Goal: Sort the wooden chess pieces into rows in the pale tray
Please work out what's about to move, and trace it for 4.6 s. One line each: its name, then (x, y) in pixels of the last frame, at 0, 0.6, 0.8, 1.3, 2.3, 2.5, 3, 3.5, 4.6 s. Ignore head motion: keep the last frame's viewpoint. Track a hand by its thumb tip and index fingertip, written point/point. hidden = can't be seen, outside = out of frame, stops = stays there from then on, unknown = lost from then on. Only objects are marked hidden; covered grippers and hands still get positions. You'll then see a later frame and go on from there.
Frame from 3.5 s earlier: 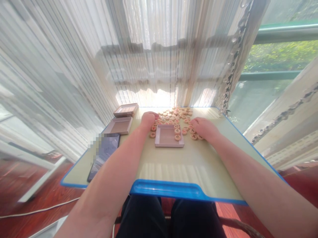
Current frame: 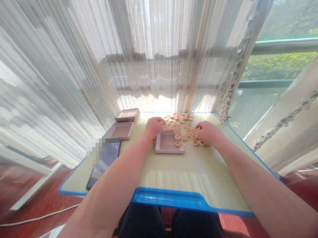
left hand: (160, 123)/(165, 125) (154, 121)/(158, 118) (157, 121)/(161, 119) (159, 121)/(163, 121) (165, 125)/(167, 128) (163, 124)/(166, 125) (157, 123)/(160, 122) stops
right hand: (197, 129)/(196, 129) (203, 136)/(202, 136) (209, 141)/(208, 142) (206, 145)/(206, 142) (188, 128)/(187, 122) (189, 126)/(187, 126) (191, 127)/(189, 127) (190, 127)/(189, 128) (179, 136)/(175, 132)

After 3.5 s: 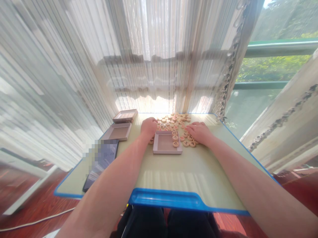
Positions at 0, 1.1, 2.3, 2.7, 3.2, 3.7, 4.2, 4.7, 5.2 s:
round wooden chess piece: hidden (176, 134) (178, 126) (178, 126) (178, 128) (176, 144) stops
left hand: (153, 125)/(158, 124) (155, 124)/(160, 124) (178, 125)/(178, 129) (179, 126)/(178, 130) (178, 128)/(177, 131) (170, 127)/(172, 127) (170, 129)/(172, 130) (169, 129)/(171, 131) unknown
right hand: (188, 128)/(187, 129) (176, 137)/(172, 133) (181, 129)/(179, 124) (180, 129)/(179, 126) (179, 132)/(178, 128) (178, 143)/(178, 140) (177, 145)/(178, 144) (177, 145)/(177, 143) (185, 130)/(183, 126)

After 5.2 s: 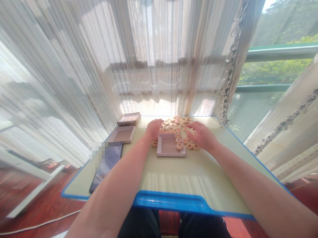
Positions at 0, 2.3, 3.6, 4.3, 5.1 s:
right hand: (187, 132)/(186, 128) (175, 125)/(178, 131) (182, 126)/(180, 127) (183, 123)/(184, 126) (176, 125)/(176, 127)

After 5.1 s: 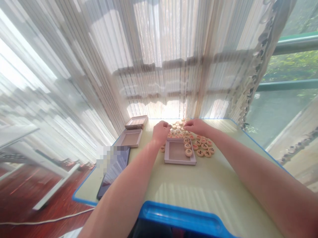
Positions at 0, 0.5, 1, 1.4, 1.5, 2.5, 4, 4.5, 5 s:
round wooden chess piece: hidden (179, 125) (177, 123) (178, 122) (178, 123) (177, 147) (181, 153) (182, 157) (182, 155)
left hand: (169, 127)/(169, 127) (177, 127)/(173, 124) (178, 127)/(176, 121) (180, 127)/(178, 120) (180, 127)/(178, 121) (174, 128)/(176, 126) (175, 155)/(181, 150) (180, 161)/(181, 153) (181, 159)/(180, 154)
right hand: (185, 129)/(185, 130) (181, 126)/(181, 128) (179, 124)/(180, 126) (178, 122)/(181, 125) (178, 122)/(181, 125) (181, 127)/(180, 126) (208, 138)/(203, 140) (207, 139)/(204, 143) (208, 139)/(205, 144)

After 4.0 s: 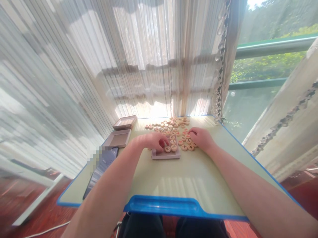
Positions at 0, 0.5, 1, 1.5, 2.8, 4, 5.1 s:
left hand: (162, 151)/(168, 146) (166, 156)/(168, 149) (167, 155)/(167, 150) (166, 151)/(167, 147) (163, 153)/(168, 150) (169, 154)/(168, 152) (171, 155)/(166, 151)
right hand: (191, 133)/(188, 136) (191, 134)/(188, 138) (192, 135)/(190, 139) (192, 134)/(189, 138) (192, 134)/(189, 137) (192, 134)/(189, 138) (186, 141)/(192, 142)

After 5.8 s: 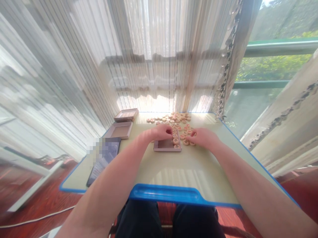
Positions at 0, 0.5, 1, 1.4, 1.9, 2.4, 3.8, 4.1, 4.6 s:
left hand: (170, 137)/(170, 137) (167, 130)/(168, 130) (164, 130)/(166, 131) (166, 129)/(166, 130) (165, 128)/(165, 130) (165, 128)/(165, 130) (165, 128)/(166, 130) (165, 128)/(165, 130) (166, 134)/(167, 131)
right hand: (186, 137)/(192, 138) (187, 137)/(191, 138) (190, 138)/(191, 135) (190, 139)/(189, 137) (189, 138)/(189, 136) (188, 137)/(190, 136) (183, 144)/(179, 144) (183, 143)/(179, 143) (179, 140)/(175, 137)

